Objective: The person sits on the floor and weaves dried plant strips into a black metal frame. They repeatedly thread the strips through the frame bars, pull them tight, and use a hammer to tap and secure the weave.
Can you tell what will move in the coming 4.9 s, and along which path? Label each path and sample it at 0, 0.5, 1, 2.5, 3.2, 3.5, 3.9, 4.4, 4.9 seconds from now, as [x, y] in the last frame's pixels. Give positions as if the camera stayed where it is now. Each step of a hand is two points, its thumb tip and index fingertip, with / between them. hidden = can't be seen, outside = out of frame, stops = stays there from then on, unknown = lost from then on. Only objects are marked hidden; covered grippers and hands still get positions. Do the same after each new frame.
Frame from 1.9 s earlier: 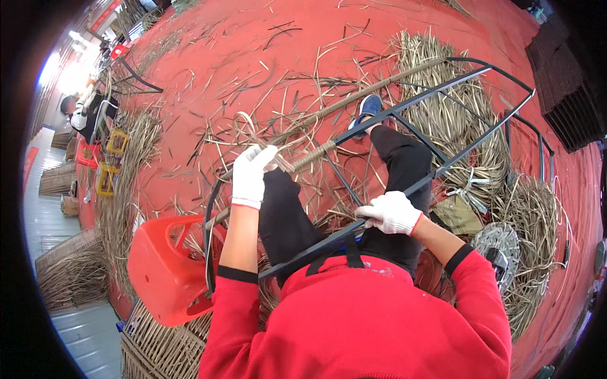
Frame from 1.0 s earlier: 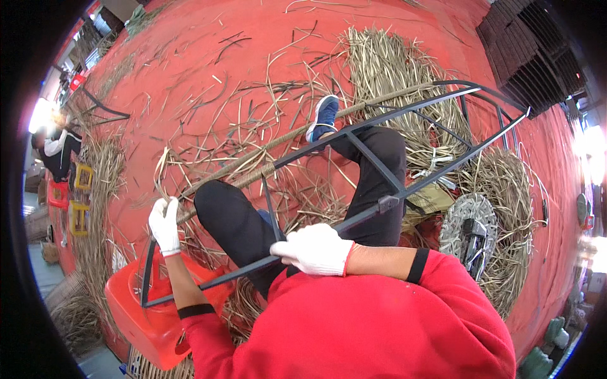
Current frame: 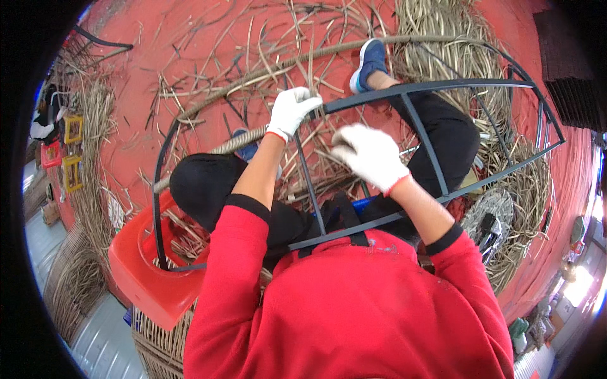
black metal frame: [346, 102] [345, 104] [346, 103] [350, 99] [348, 100] [350, 100] [351, 101] [352, 98] [350, 91]
bunch of tan weaving strips: [311, 83] [316, 81] [317, 83] [308, 82] [315, 79] [316, 82] [326, 80] [318, 80] [313, 74]
dark pneumatic staple gun: [488, 232] [488, 232] [488, 232] [487, 227] [507, 234] [502, 196] [470, 193] [493, 194] [481, 167]
left hand: [319, 99]/[316, 103] [325, 98]/[321, 100] [326, 100]/[319, 104] [320, 107]/[309, 108] [326, 108]/[313, 106] [327, 108]/[314, 106] [329, 111]/[319, 107] [323, 109]/[309, 109] [316, 102]/[306, 101]
right hand: [338, 149]/[343, 142] [329, 117]/[327, 124] [324, 116]/[321, 120] [482, 236]/[496, 237] [497, 235]/[498, 235] [508, 205]/[518, 177] [472, 209]/[490, 178] [480, 192]/[480, 195] [459, 180]/[462, 176]

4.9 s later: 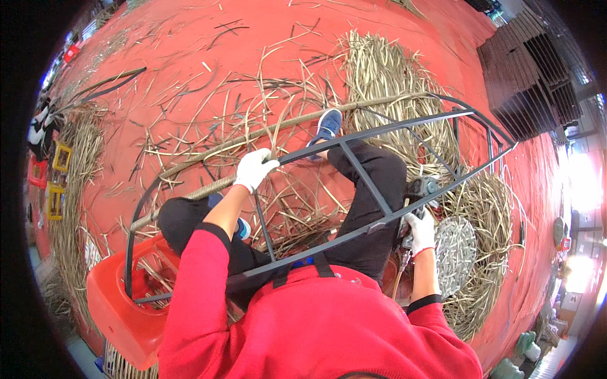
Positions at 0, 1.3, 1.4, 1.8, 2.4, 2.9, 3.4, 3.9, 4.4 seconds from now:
black metal frame: [303, 153] [332, 138] [334, 140] [321, 147] [321, 147] [329, 137] [324, 132] [314, 124] [303, 121]
bunch of tan weaving strips: [274, 140] [320, 123] [324, 126] [240, 105] [138, 258] [112, 236] [232, 183] [286, 173] [245, 121]
dark pneumatic staple gun: [421, 194] [444, 181] [443, 184] [443, 186] [442, 188] [440, 193] [434, 181] [444, 167] [447, 170]
red plastic stool: [133, 298] [133, 298] [133, 298] [133, 298] [142, 308] [143, 296] [149, 293] stops
left hand: [277, 164]/[269, 163] [323, 144]/[312, 144] [326, 144]/[316, 144] [241, 142]/[235, 140] [147, 288]/[143, 288] [122, 263]/[125, 260] [230, 225]/[232, 220] [283, 209]/[277, 208] [239, 150]/[237, 159]
right hand: [406, 213]/[409, 210] [436, 197]/[439, 195] [436, 201]/[439, 198] [440, 197]/[439, 197] [445, 187]/[440, 195] [441, 191]/[441, 193] [430, 190]/[431, 188] [432, 176]/[435, 173] [435, 194]/[437, 189]

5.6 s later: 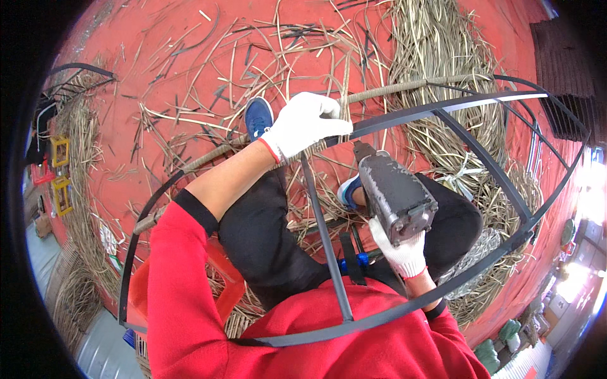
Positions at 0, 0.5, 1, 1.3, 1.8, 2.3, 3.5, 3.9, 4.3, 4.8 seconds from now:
black metal frame: [370, 125] [392, 130] [395, 131] [395, 131] [389, 128] [387, 129] [387, 131] [379, 126] [364, 121] [355, 129]
bunch of tan weaving strips: [345, 99] [346, 98] [346, 99] [347, 99] [345, 99] [343, 99] [343, 98] [341, 96] [336, 88] [335, 94]
dark pneumatic staple gun: [394, 191] [404, 192] [398, 194] [398, 193] [382, 195] [391, 188] [392, 189] [384, 186] [491, 254] [483, 265]
left hand: [349, 129]/[334, 132] [351, 126]/[332, 128] [353, 126]/[335, 129] [353, 126]/[337, 130] [351, 126]/[333, 130] [353, 127]/[330, 130] [349, 126]/[334, 124] [345, 127]/[339, 124] [347, 115]/[343, 124] [342, 120]/[333, 129]
right hand: [371, 226]/[381, 207] [382, 230]/[385, 215] [374, 234]/[382, 212] [392, 228]/[384, 210] [360, 233]/[370, 197] [372, 220]/[379, 204] [376, 223]/[376, 207] [372, 222]/[378, 200] [477, 266]/[485, 258] [478, 272]/[483, 275]

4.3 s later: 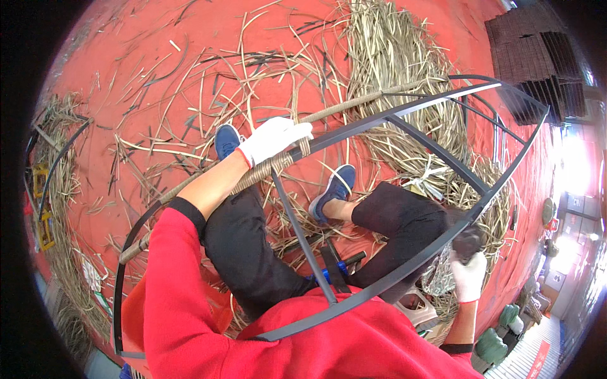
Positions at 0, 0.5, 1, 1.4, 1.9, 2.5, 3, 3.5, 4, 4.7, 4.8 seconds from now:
black metal frame: [327, 139] [322, 142] [319, 147] [318, 148] [321, 145] [326, 139] [329, 137] [331, 136] stops
bunch of tan weaving strips: [296, 109] [296, 115] [297, 157] [299, 159] [304, 168] [314, 161] [351, 170] [360, 163] [395, 168] [416, 168] [414, 164]
dark pneumatic staple gun: [465, 239] [464, 256] [448, 261] [439, 243] stops
left hand: [308, 133]/[306, 141] [304, 138]/[297, 147] [303, 162]/[294, 166] [304, 157]/[310, 162] [296, 150]/[300, 146] [296, 154]/[294, 150] [312, 154]/[300, 146] [317, 151]/[299, 144] stops
right hand: [454, 254]/[461, 245] [460, 264]/[466, 265] [469, 228]/[475, 221] [300, 157]/[295, 145] [307, 175]/[303, 180] [322, 166]/[319, 174] [391, 217]/[393, 205] [406, 195]/[409, 187] [491, 194]/[492, 192] [546, 202]/[546, 194] [541, 197]/[540, 190]

